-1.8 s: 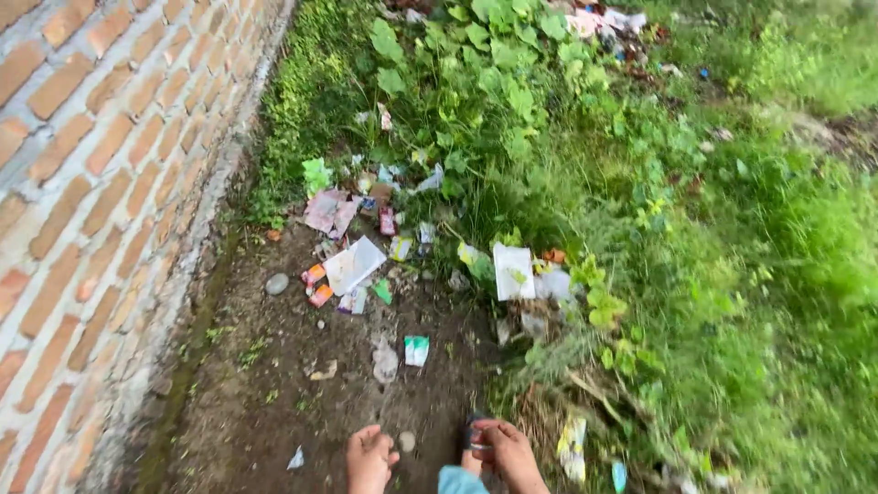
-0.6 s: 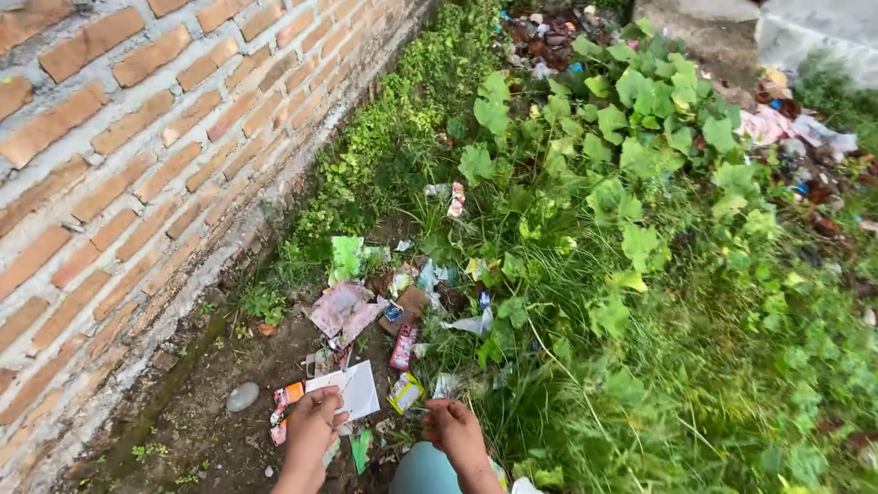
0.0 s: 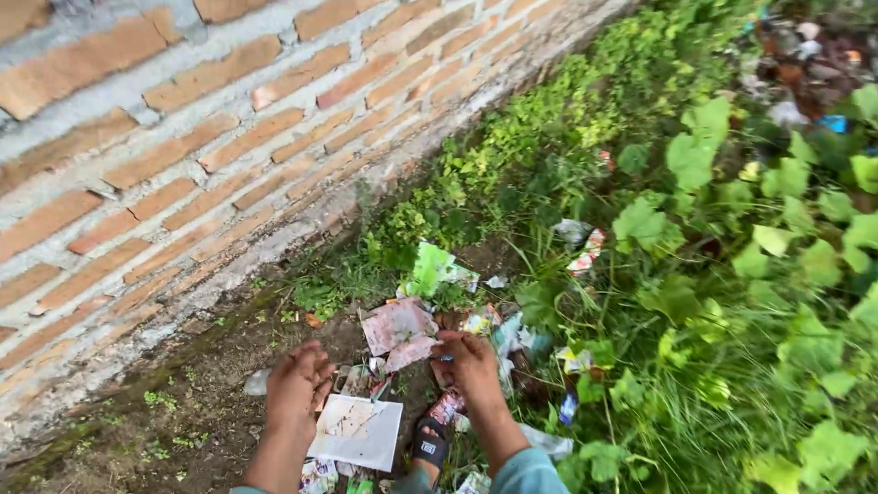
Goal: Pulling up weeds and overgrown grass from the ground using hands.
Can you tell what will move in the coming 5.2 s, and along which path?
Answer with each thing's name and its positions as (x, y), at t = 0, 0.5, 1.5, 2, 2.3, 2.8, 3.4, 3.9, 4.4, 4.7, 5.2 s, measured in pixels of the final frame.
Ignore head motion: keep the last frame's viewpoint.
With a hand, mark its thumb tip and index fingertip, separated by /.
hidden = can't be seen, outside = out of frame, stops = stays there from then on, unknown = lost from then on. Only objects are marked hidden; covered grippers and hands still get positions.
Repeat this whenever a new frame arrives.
bunch of long-bladed grass and weeds: (318, 295) (318, 295) (329, 282) (331, 279) (320, 277) (331, 275) (338, 299) (326, 332) (335, 339) (315, 340) (310, 309)
left hand: (312, 354)/(318, 349) (301, 339)/(303, 339) (286, 316)/(287, 317) (305, 334)/(308, 335) (305, 324)/(308, 325) (301, 325)/(304, 325) (309, 319)/(312, 320) (317, 317)/(321, 334) (298, 317)/(303, 301) (287, 308)/(278, 309) (264, 330)/(266, 339)
right hand: (451, 339)/(439, 339) (387, 334)/(382, 339) (336, 300)/(348, 297) (335, 296)/(341, 301) (320, 299)/(313, 287) (319, 272)/(329, 257) (326, 268)/(340, 271) (336, 322)/(341, 325) (346, 365)/(348, 355) (303, 349)/(308, 337) (317, 295)/(339, 293)

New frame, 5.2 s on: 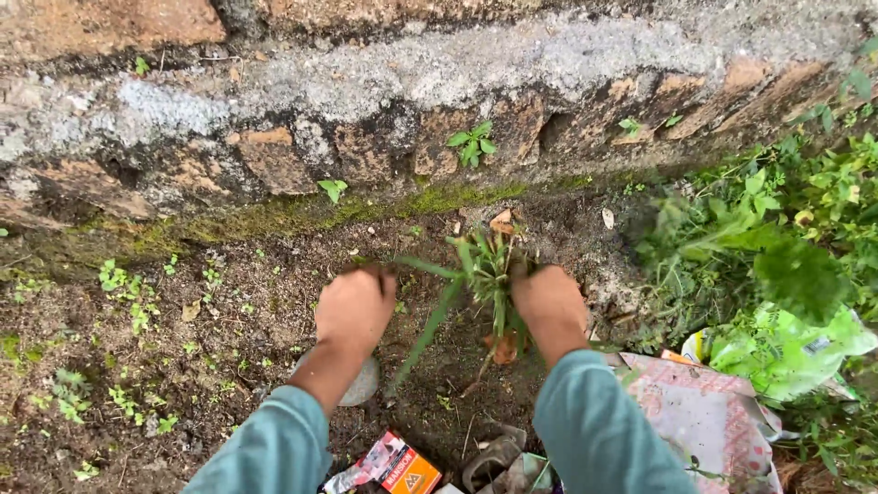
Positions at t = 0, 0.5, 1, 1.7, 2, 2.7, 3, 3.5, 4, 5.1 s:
bunch of long-bladed grass and weeds: (491, 281) (512, 299) (507, 287) (510, 420) (489, 362) (552, 319) (600, 330) (604, 354) (586, 339) (597, 321)
broad-leaved weed clump with vine: (707, 247) (707, 247) (707, 247) (707, 247) (707, 247) (769, 265) (755, 342) (775, 308) (754, 307) (715, 327)
left hand: (387, 274)/(379, 293) (424, 252)/(426, 206) (480, 289)/(471, 308) (534, 373)/(512, 371) (502, 308)/(481, 303) (579, 295)/(571, 304) (621, 304)/(602, 317) (618, 322)/(611, 318) (603, 311)/(583, 294) (608, 309)/(574, 302)
right hand: (519, 260)/(554, 279) (537, 274)/(526, 290) (537, 276)/(528, 288) (554, 381)/(556, 382) (563, 340)/(549, 334) (674, 272)/(676, 276) (686, 326)/(683, 339) (649, 298)/(681, 267) (671, 283)/(680, 303) (670, 306)/(664, 320)

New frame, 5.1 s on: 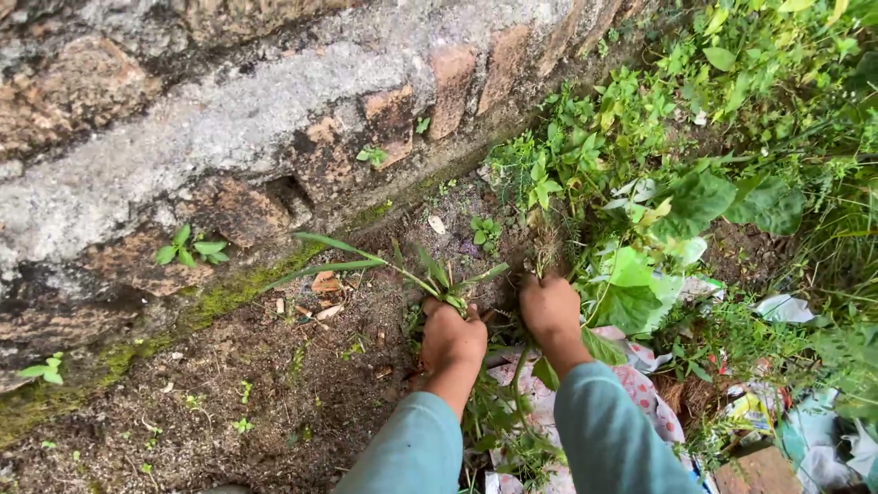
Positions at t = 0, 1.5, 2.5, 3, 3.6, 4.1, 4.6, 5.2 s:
bunch of long-bladed grass and weeds: (466, 322) outside hidden hidden hidden hidden hidden hidden
bunch of yellow-green leafy weeds: (556, 158) (556, 158) (556, 158) (556, 158) (603, 132) (600, 137) (645, 119) (605, 163)
left hand: (472, 307)/(441, 313) outside (631, 233)/(612, 228) (435, 205)/(431, 197) (481, 234)/(471, 215) (464, 245)/(460, 237) (473, 253)/(462, 249) (469, 229)/(469, 223)
right hand: (530, 276)/(535, 288) outside (839, 320)/(837, 298) (460, 216)/(459, 200) (532, 187)/(546, 206) (557, 184)/(568, 206) (534, 155)/(554, 122) (539, 168)/(546, 189)

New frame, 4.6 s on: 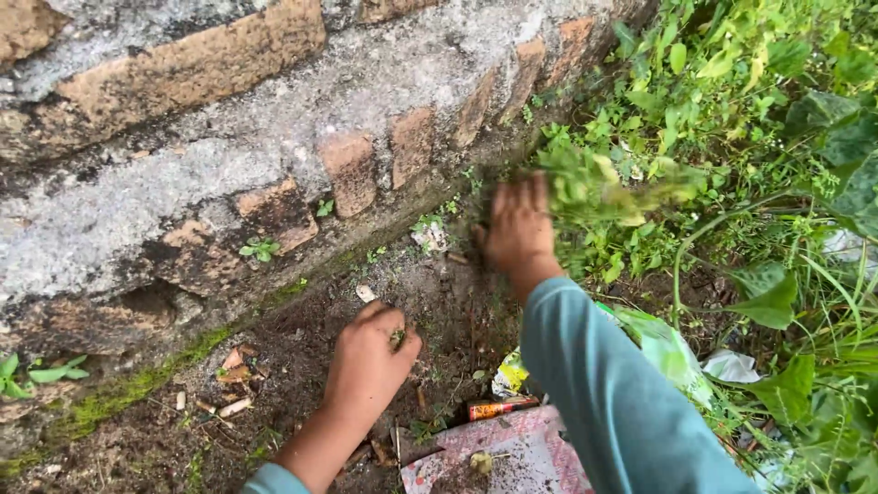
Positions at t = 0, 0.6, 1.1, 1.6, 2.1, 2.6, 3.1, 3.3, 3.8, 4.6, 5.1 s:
bunch of yellow-green leafy weeds: (583, 192) (548, 233) (560, 358) (590, 404) (630, 358) (640, 417) (628, 445) (628, 457) outside (830, 491) outside
light green plastic wrapper: (668, 351) (668, 351) (668, 351) (668, 351) (710, 328) (723, 341) (714, 338) (683, 340) (653, 356) (730, 321) (777, 361)
left hand: (413, 335)/(402, 328) (414, 301)/(415, 293) (500, 355)/(492, 376) (479, 372)/(486, 337) (570, 385)/(580, 364) (498, 342)/(492, 345) (515, 404)/(484, 409) (553, 375)/(533, 390) (561, 451)/(546, 441) (738, 426)/(710, 418) outside
right hand: (480, 221)/(500, 187) (486, 233)/(496, 252) (576, 367)/(561, 392) (559, 418)/(601, 388) (604, 341)/(602, 301) (636, 402)/(659, 404) (623, 436)/(638, 447) (621, 449)/(625, 460) outside (843, 479)/(844, 485) outside

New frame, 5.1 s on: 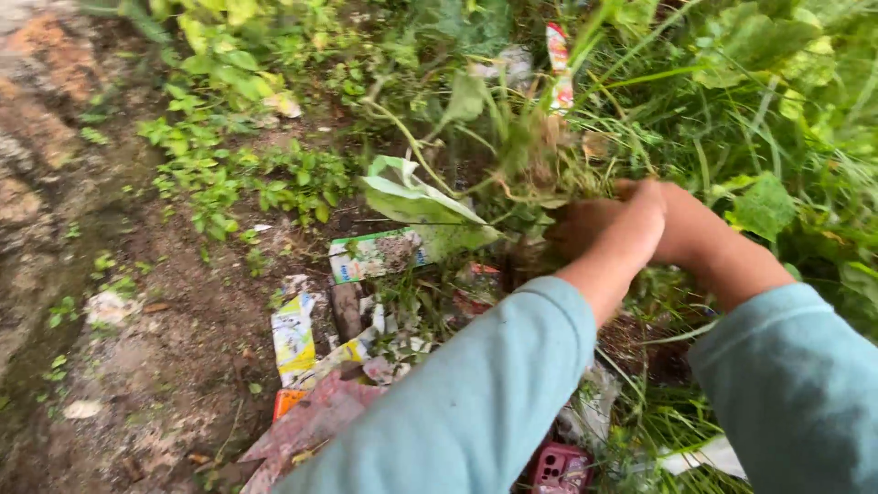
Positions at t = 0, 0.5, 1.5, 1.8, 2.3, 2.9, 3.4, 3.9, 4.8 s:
light green plastic wrapper: (423, 203) (382, 190) stops
bunch of small green weeds with thin roots: (226, 172) (226, 172) (226, 172) (226, 172) (243, 182) (217, 223) (246, 195) (237, 237) (219, 269)
left hand: (633, 185)/(572, 207) (638, 235)/(625, 219) (85, 236)/(94, 245) (110, 241)/(115, 250) (204, 255)/(230, 264) (190, 238)/(206, 248) (203, 191)/(234, 214) (148, 193)/(175, 197) (145, 285)/(170, 270)
right hand: (593, 243)/(575, 219) (752, 225)/(774, 197) (195, 283)/(178, 278) (186, 222)/(171, 185) (231, 267)/(256, 266) (187, 159)/(227, 160) (217, 214)/(223, 212) (136, 98)/(158, 54) (214, 234)/(187, 221)

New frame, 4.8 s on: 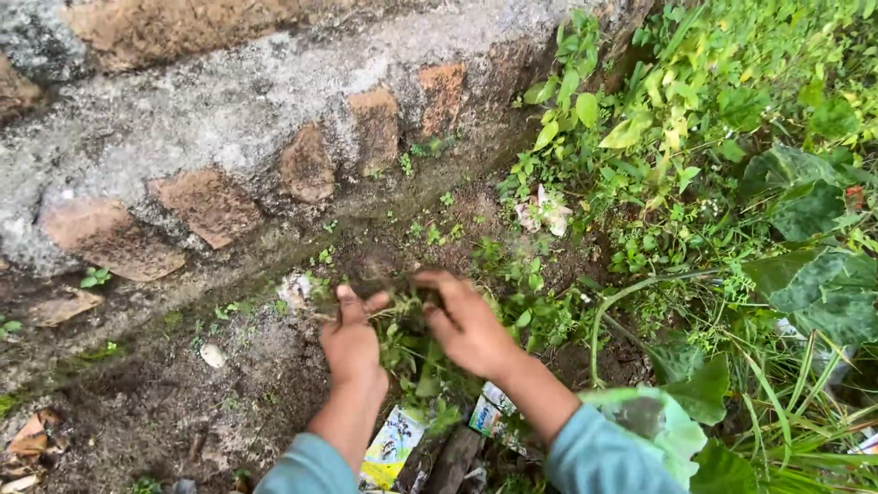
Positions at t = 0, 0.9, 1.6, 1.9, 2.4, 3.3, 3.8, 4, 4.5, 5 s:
bunch of small green weeds with thin roots: (409, 350) (454, 352) (452, 338) (466, 332) (457, 339) (459, 309) (467, 298) (473, 293) (498, 288) (282, 350)
tall weed with pale green leaves: (569, 103) (569, 103) (584, 198) (568, 223) (616, 146) (599, 200) (586, 192) (578, 198) (600, 227) (540, 282)
left hand: (342, 289)/(367, 290) (441, 293)/(451, 298) (435, 294)/(448, 287) (449, 278)/(463, 270) (438, 272)/(442, 272) (464, 251)/(445, 249) (463, 253)/(447, 252) (471, 257)/(456, 251) (488, 269)/(471, 258) (324, 282)/(341, 290)
right hand: (429, 309)/(419, 280) (454, 278)/(461, 297) (520, 170)/(530, 186) (497, 218)/(508, 227) (525, 213)/(517, 188) (566, 199)/(571, 204) (554, 196)/(559, 206) (555, 199)/(562, 213) (602, 221)/(595, 245) (543, 276)/(570, 275)

